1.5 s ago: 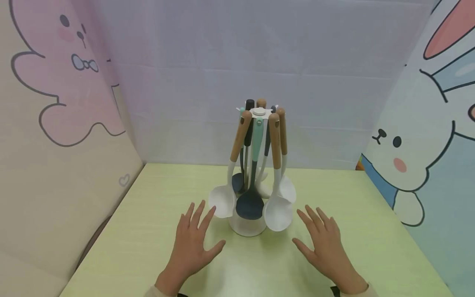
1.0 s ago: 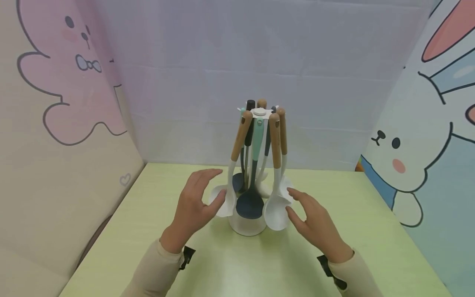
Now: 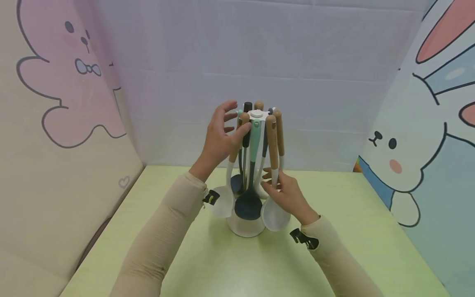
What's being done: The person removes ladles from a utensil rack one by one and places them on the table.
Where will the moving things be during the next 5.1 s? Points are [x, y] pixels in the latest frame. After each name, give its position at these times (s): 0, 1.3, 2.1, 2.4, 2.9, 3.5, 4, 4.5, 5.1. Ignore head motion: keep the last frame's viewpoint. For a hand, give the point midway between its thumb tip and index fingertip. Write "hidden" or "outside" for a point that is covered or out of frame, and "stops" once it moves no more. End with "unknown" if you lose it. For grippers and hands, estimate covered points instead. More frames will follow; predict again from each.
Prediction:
white utensil rack with hanging utensils: [253, 173] [253, 173] [253, 173] [253, 173] [253, 174] [256, 177] [259, 181] [264, 189] [269, 200]
white ladle with wooden handle: [229, 171] [229, 171] [229, 171] [229, 171] [230, 171] [232, 172] [235, 176] [238, 184] [242, 195]
black ladle with mint handle: [252, 172] [252, 172] [252, 172] [252, 172] [252, 172] [254, 175] [258, 181] [263, 191] [268, 203]
left hand: [241, 113] [234, 136] [231, 169] [231, 170] [231, 171] [233, 172] [236, 176] [239, 186] [245, 191]
right hand: [262, 177] [255, 159] [273, 113] [269, 112] [267, 114] [273, 116] [277, 121] [285, 128] [292, 137]

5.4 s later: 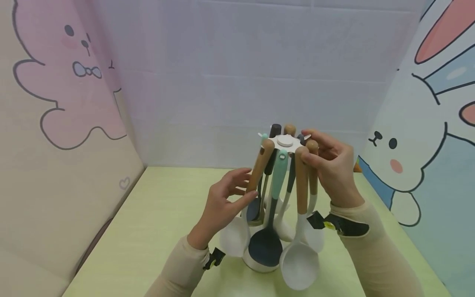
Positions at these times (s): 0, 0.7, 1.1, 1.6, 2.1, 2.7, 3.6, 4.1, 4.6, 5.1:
white ladle with wooden handle: [247, 200] [250, 204] [251, 203] [249, 201] [249, 200] [251, 195] [243, 195] [231, 190] [213, 184] [199, 184]
left hand: [253, 184] [262, 178] [261, 183] [256, 193] [256, 193] [257, 188] [248, 188] [235, 184] [217, 175] [202, 172]

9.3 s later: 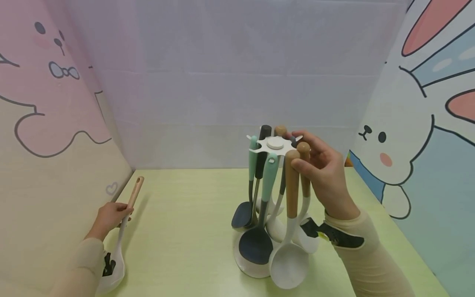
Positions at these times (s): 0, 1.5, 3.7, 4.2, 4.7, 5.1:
white ladle with wooden handle: [121, 233] [121, 236] hidden hidden [118, 246] [118, 246]

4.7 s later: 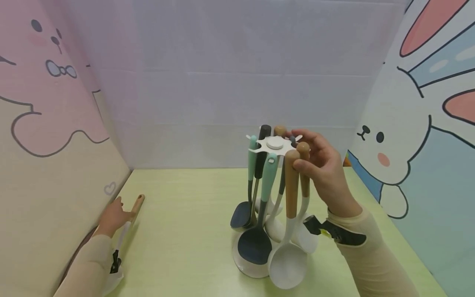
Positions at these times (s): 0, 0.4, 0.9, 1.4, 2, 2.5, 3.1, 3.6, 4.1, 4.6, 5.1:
black ladle with mint handle: [263, 210] [263, 210] [263, 210] [263, 210] [262, 210] [261, 209] [261, 209] [259, 209] [258, 209] [256, 210] [253, 211]
right hand: [291, 145] [295, 141] [291, 140] [289, 139] [289, 133] [288, 136] stops

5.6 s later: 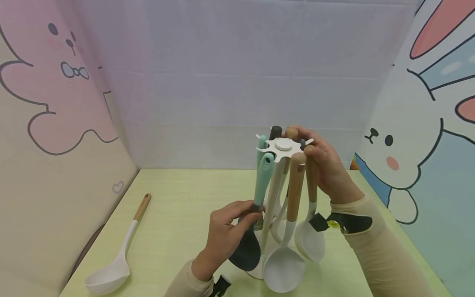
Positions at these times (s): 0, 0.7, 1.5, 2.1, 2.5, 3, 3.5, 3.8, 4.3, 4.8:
black ladle with mint handle: [255, 212] [237, 207] [208, 191] [186, 189] [178, 190] [169, 195] [166, 203] [165, 208] [164, 218] [161, 226]
left hand: [260, 211] [241, 206] [210, 189] [187, 183] [179, 184] [170, 186] [167, 191] [167, 195] [167, 204] [166, 211]

